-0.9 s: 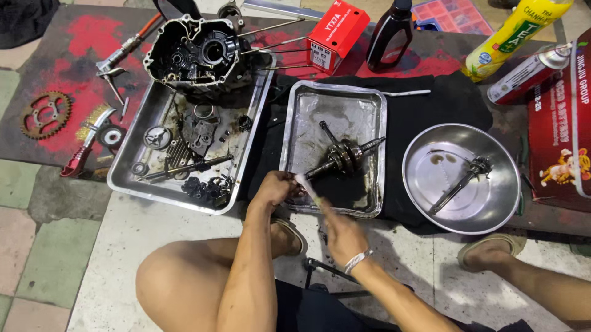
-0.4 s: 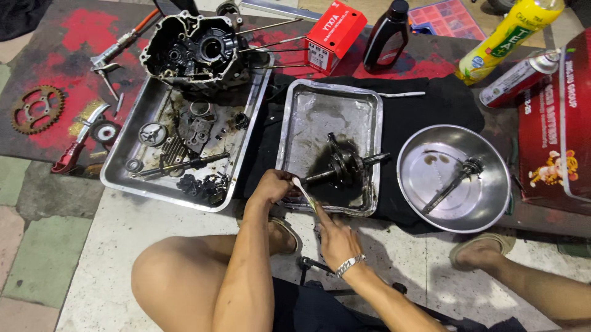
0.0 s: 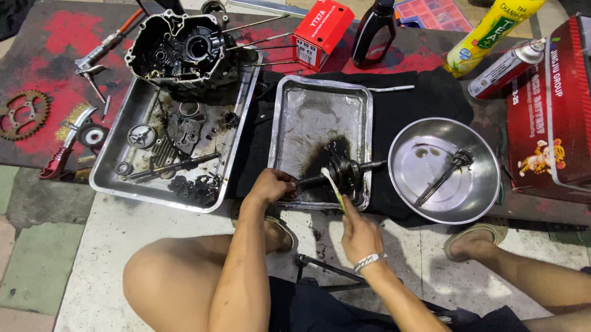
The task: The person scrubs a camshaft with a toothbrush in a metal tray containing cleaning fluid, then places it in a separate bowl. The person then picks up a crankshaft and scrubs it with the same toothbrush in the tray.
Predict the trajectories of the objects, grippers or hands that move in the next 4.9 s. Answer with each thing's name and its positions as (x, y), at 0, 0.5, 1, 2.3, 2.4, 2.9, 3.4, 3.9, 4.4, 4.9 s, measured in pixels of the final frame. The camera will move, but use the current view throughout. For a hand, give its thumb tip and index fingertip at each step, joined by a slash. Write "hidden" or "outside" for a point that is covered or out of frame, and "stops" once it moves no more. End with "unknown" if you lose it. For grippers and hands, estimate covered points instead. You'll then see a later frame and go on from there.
dark metal crankshaft: (344, 173) (344, 182) (347, 184) (336, 152) (332, 151) (314, 141) (308, 143) (315, 149) (321, 144) (326, 142)
white and green toothbrush: (335, 191) (314, 199) (341, 203) (348, 192) (356, 186) (328, 163) (328, 168) (331, 169) (332, 160) (339, 172)
left hand: (293, 185)/(294, 184) (293, 190)/(296, 184) (311, 192)/(302, 181) (339, 143)/(330, 130) (335, 142)/(328, 131) (318, 127)/(309, 125) (307, 151)/(299, 119) (312, 158)/(308, 137) (319, 153)/(313, 132) (319, 153)/(317, 131)
right hand: (346, 217)/(345, 194) (327, 230)/(328, 207) (346, 240)/(348, 207) (351, 210)/(356, 191) (356, 207)/(365, 185) (335, 194)/(337, 169) (339, 201)/(340, 173) (340, 201)/(341, 172) (340, 188)/(342, 163) (352, 204)/(351, 175)

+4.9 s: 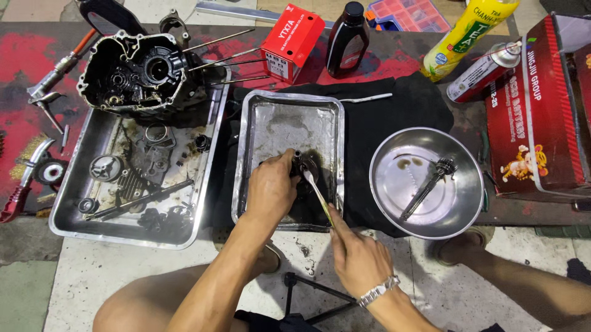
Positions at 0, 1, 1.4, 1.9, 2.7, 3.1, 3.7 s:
white and green toothbrush: (319, 196) (321, 194) (312, 185) (320, 194) (323, 199) (321, 197) (315, 190)
left hand: (297, 178)/(293, 156) (299, 181)/(285, 153) (300, 178)/(291, 149) (297, 178)/(288, 149) (297, 174)/(290, 160) (294, 177)/(287, 159) (291, 164)/(267, 171)
right hand: (335, 231)/(332, 199) (332, 224)/(332, 198) (324, 219)/(325, 190) (332, 230)/(332, 199) (335, 235)/(336, 203) (333, 232)/(333, 201) (325, 227)/(327, 198)

